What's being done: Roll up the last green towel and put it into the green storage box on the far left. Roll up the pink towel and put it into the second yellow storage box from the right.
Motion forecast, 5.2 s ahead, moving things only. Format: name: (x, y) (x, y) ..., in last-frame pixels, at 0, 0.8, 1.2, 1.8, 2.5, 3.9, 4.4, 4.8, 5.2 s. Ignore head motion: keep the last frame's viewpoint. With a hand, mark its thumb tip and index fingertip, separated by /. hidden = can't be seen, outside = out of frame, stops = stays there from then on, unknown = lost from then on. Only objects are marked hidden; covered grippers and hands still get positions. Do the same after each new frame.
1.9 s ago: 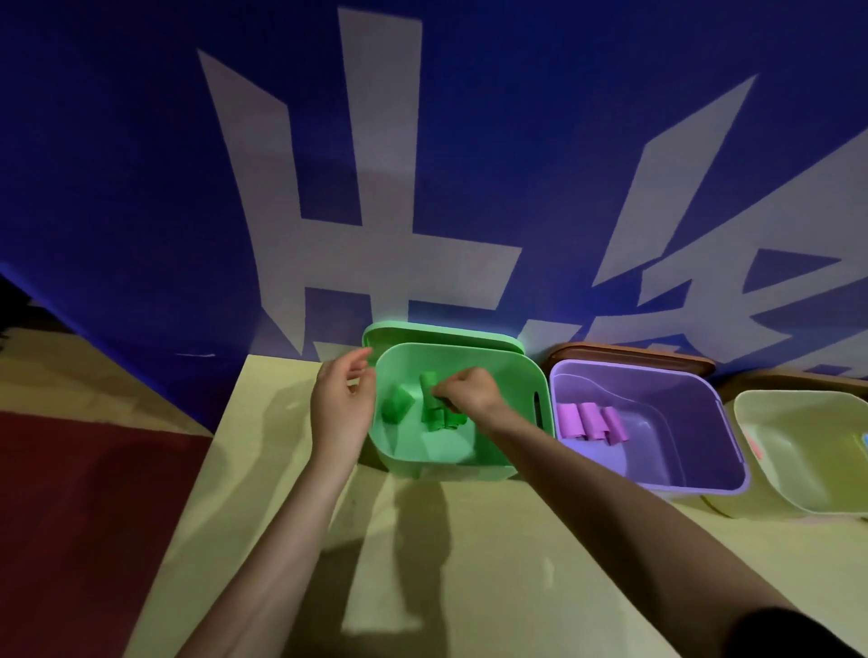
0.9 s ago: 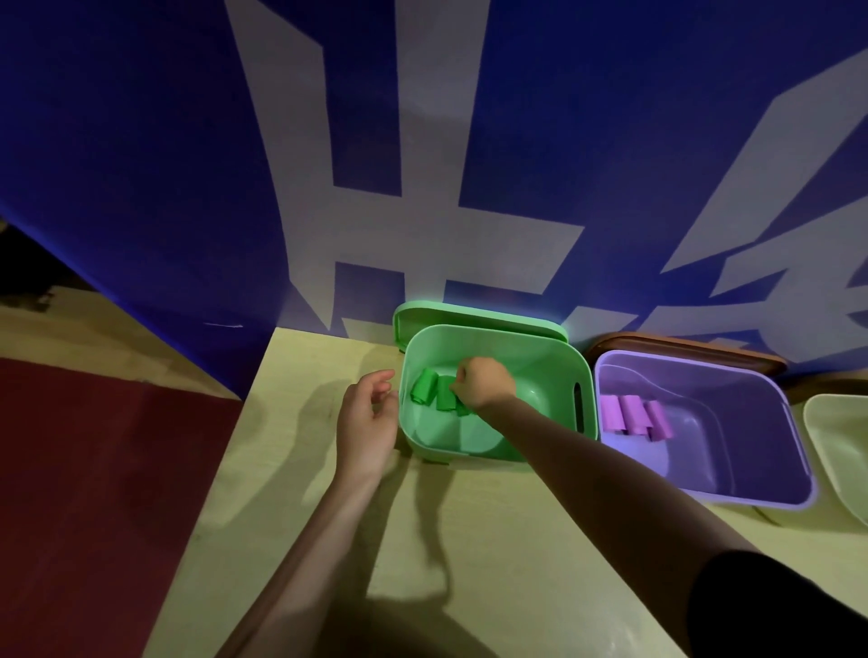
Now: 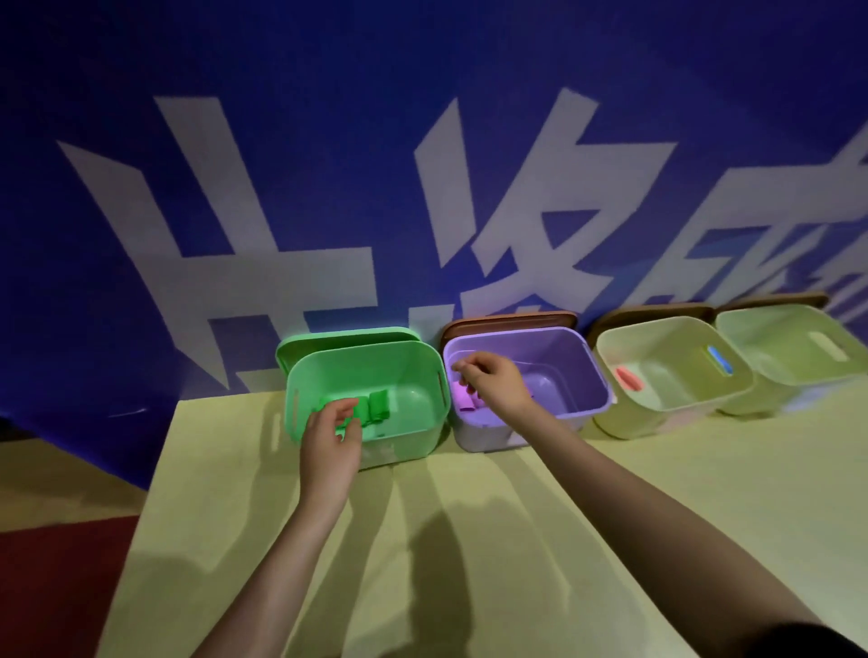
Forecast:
pink towel: hidden hidden (627, 376) (645, 357) (706, 408) (627, 457) (581, 465) (579, 460) (651, 444)
left hand: (351, 420)/(357, 401) (561, 412)/(572, 404) (600, 362)/(599, 350) (603, 357)/(602, 347) (690, 374)/(718, 383) (616, 410)/(630, 427) (568, 416)/(584, 422) (578, 429)/(583, 450) (631, 425)/(656, 426)
right hand: (462, 365)/(458, 376) (654, 380)/(644, 388) (635, 369)/(642, 383) (653, 342)/(659, 349) (717, 370)/(713, 358) (646, 421)/(644, 418) (601, 427)/(593, 419) (589, 438)/(584, 439) (660, 430)/(655, 427)

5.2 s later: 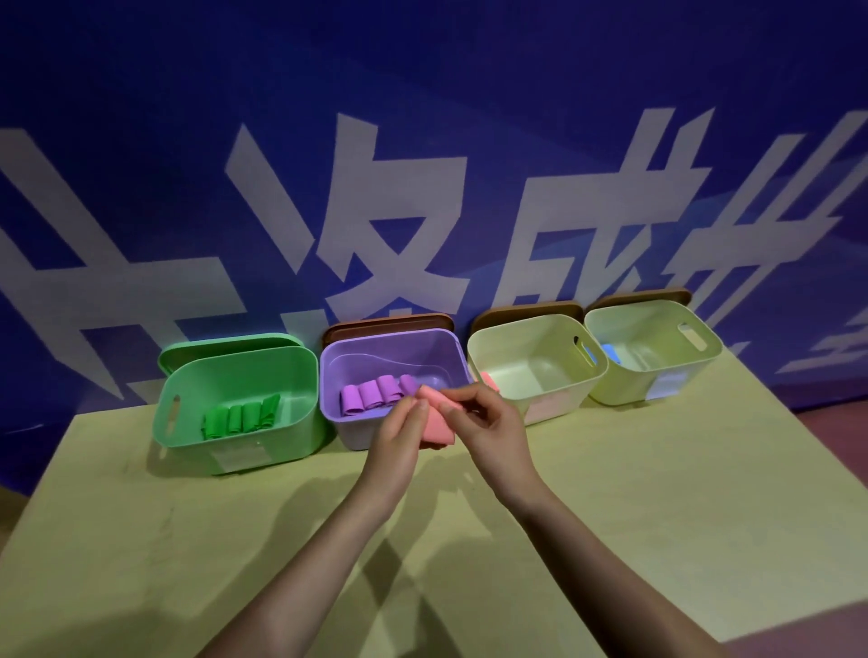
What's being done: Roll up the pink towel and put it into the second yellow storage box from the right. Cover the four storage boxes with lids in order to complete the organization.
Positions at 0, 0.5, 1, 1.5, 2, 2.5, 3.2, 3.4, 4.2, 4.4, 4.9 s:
pink towel: (435, 417) (553, 402) (593, 376) (579, 352) (519, 361) (493, 376) (495, 375) (496, 373) (503, 377) stops
tan lid: (525, 312) (525, 312) (525, 312) (525, 312) (525, 312) (525, 312) (525, 312) (525, 312) (524, 320) (527, 313) (539, 325)
left hand: (424, 402)/(442, 401) (543, 393)/(550, 405) (582, 373)/(597, 371) (575, 349)/(591, 362) (483, 336)/(487, 328) (461, 366)/(464, 353) (471, 362)/(466, 348) (469, 363)/(465, 347) (469, 361)/(466, 353) (470, 359)/(465, 358) (463, 326)/(477, 342)
right hand: (439, 403)/(437, 401) (563, 403)/(564, 389) (608, 380)/(606, 378) (576, 362)/(574, 348) (517, 364)/(519, 367) (493, 372)/(492, 377) (493, 366)/(501, 376) (498, 362)/(506, 371) (536, 309)/(540, 316) (539, 297)/(540, 303) (567, 331)/(566, 332)

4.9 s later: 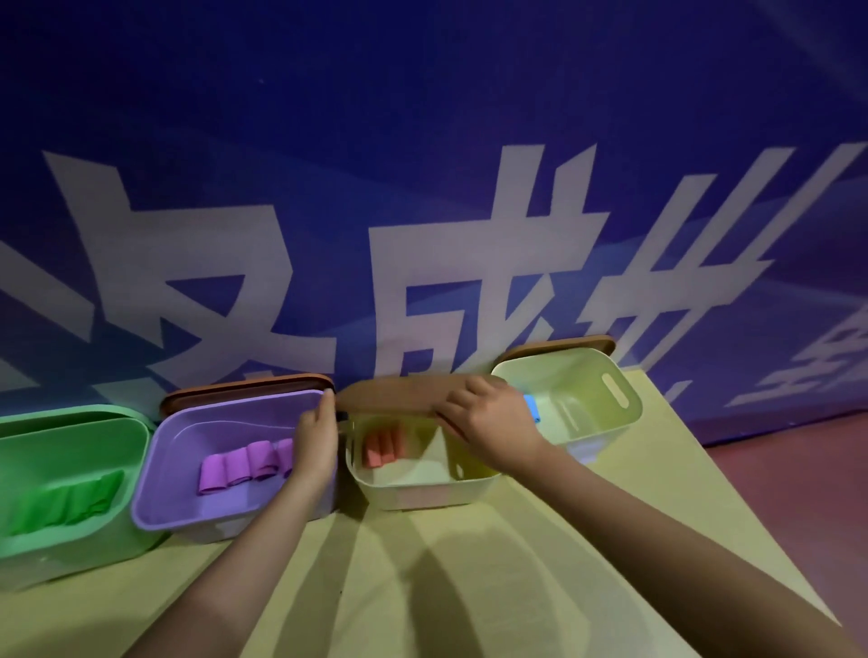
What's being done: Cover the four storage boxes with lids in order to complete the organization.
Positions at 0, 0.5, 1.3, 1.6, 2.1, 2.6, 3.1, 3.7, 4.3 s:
tan lid: (418, 395) (438, 434) (426, 433) (424, 434) (423, 429) (422, 427) stops
left hand: (325, 395)/(345, 414) (359, 454)/(351, 433) (345, 446)/(346, 459) (339, 442)/(344, 431) (354, 422)/(351, 437) (337, 428)/(341, 425) (338, 420)/(336, 401) (395, 414)/(378, 387) (398, 415)/(381, 394)
right hand: (437, 411)/(440, 410) (453, 478)/(458, 472) (474, 430)/(485, 407) (470, 429)/(484, 409) (475, 428)/(480, 409) (473, 426)/(476, 408) (469, 432)/(473, 409) (468, 415)/(473, 391) (451, 404)/(470, 371)

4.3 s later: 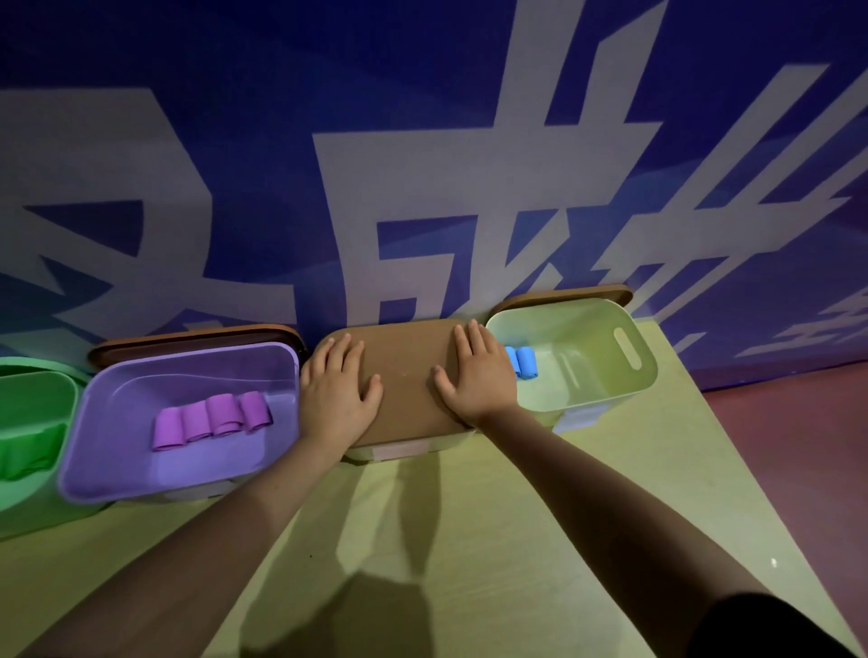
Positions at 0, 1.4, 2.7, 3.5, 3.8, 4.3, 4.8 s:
tan lid: (560, 296) (587, 289) (568, 359) (560, 352) (566, 352) (578, 354) (578, 354)
orange-brown ribbed lid: (197, 339) (197, 339) (197, 339) (197, 339) (197, 339) (197, 339) (230, 331)
left hand: (374, 376)/(356, 349) (492, 315)/(507, 343) (540, 356)/(518, 314) (546, 357)/(520, 313) (547, 360)/(520, 315) (293, 378)/(297, 352) (69, 419)/(68, 396)
right hand: (436, 364)/(461, 325) (597, 279)/(608, 269) (612, 358)/(638, 336) (602, 330)/(630, 306) (607, 329)/(627, 312) (400, 360)/(396, 335) (260, 333)/(275, 331)

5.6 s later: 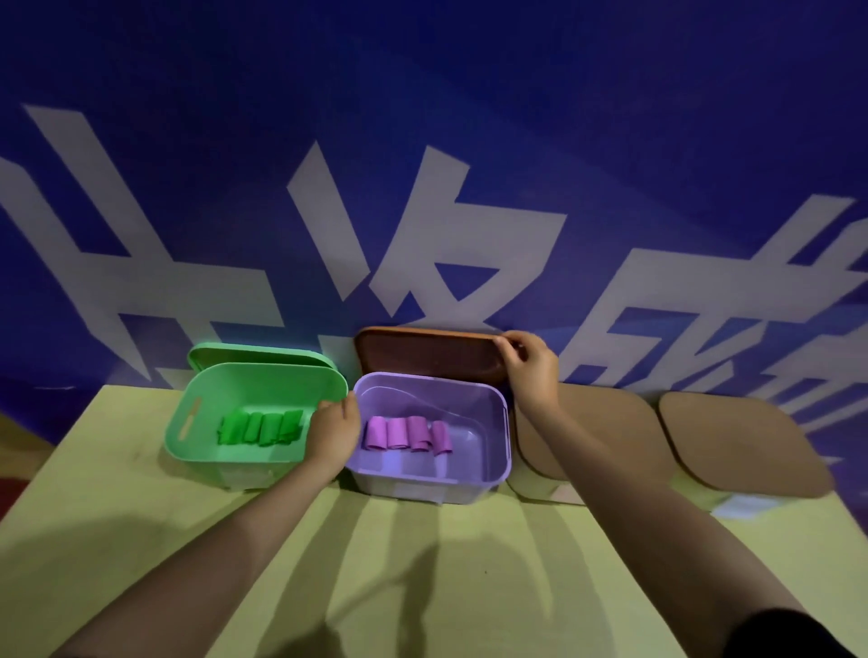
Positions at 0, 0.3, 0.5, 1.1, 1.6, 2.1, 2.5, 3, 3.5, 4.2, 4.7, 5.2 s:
orange-brown ribbed lid: (434, 353) (428, 374) (430, 403) (425, 428) (423, 434) (428, 436) (422, 433) (421, 429) (424, 431) (429, 434) (428, 435) (431, 455)
purple storage box: (429, 437) (431, 478) (431, 478) (431, 478) (431, 478) (431, 478) (431, 478) (431, 478) (431, 478) (431, 478) (425, 489) (424, 521)
left hand: (347, 394)/(351, 423) (303, 364)/(336, 377) (358, 388)/(362, 396) (348, 425)/(351, 418) (363, 401)/(351, 392) (374, 402)/(372, 393) (356, 394)/(352, 379) (357, 389)/(359, 372) (375, 410)/(372, 382) (394, 406)/(381, 385) (388, 399)/(382, 374) (367, 401)/(370, 396)
right hand: (500, 340)/(500, 340) (504, 392)/(509, 390) (505, 458)/(506, 446) (470, 446)/(479, 409) (476, 419)/(491, 393) (490, 424)/(508, 398) (507, 399)/(506, 381) (483, 390)/(487, 375) (467, 393)/(481, 372) (459, 401)/(470, 373) (458, 409)/(476, 391) (462, 425)/(480, 401)

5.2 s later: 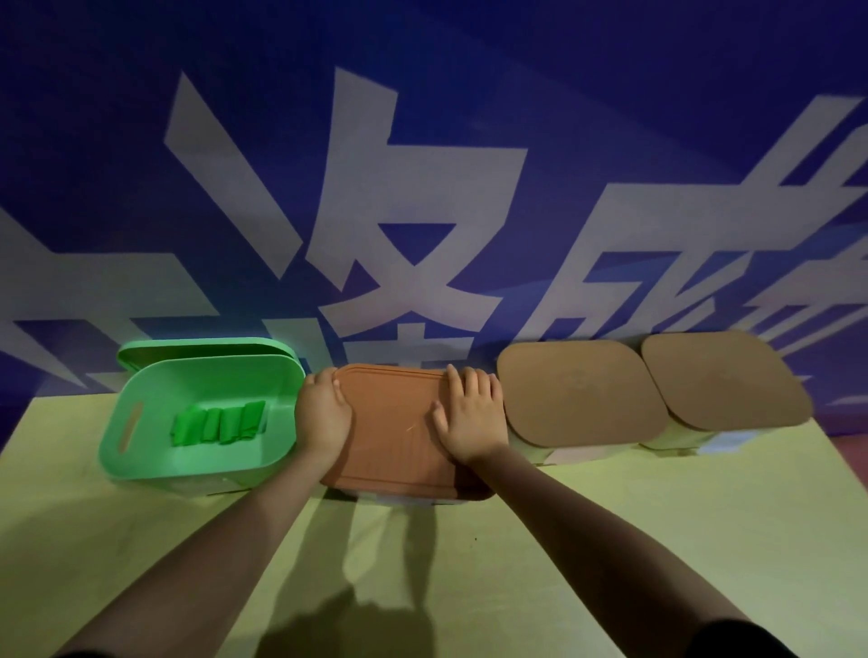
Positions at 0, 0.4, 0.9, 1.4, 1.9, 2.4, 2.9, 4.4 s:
orange-brown ribbed lid: (407, 431) (408, 431) (407, 431) (405, 441) (401, 415) (412, 407) stops
green lid: (206, 349) (206, 349) (206, 349) (206, 349) (206, 349) (206, 349) (180, 357) (201, 415)
purple storage box: (407, 499) (404, 506) (402, 506) (408, 495) (407, 464) (428, 446) stops
green storage box: (203, 423) (203, 423) (203, 423) (203, 423) (203, 423) (198, 431) (225, 430) (207, 483)
left hand: (330, 384)/(333, 377) (331, 393)/(332, 380) (331, 378)/(336, 378) (320, 419)/(331, 435) (317, 408)/(330, 421) (234, 455)/(261, 481) (78, 447)/(88, 448) (119, 418)/(100, 389)
right hand: (436, 399)/(454, 369) (439, 383)/(444, 370) (436, 376)/(441, 373) (454, 423)/(470, 386) (448, 389)/(455, 357) (340, 368)/(346, 344) (234, 353)/(251, 346) (241, 417)/(264, 366)

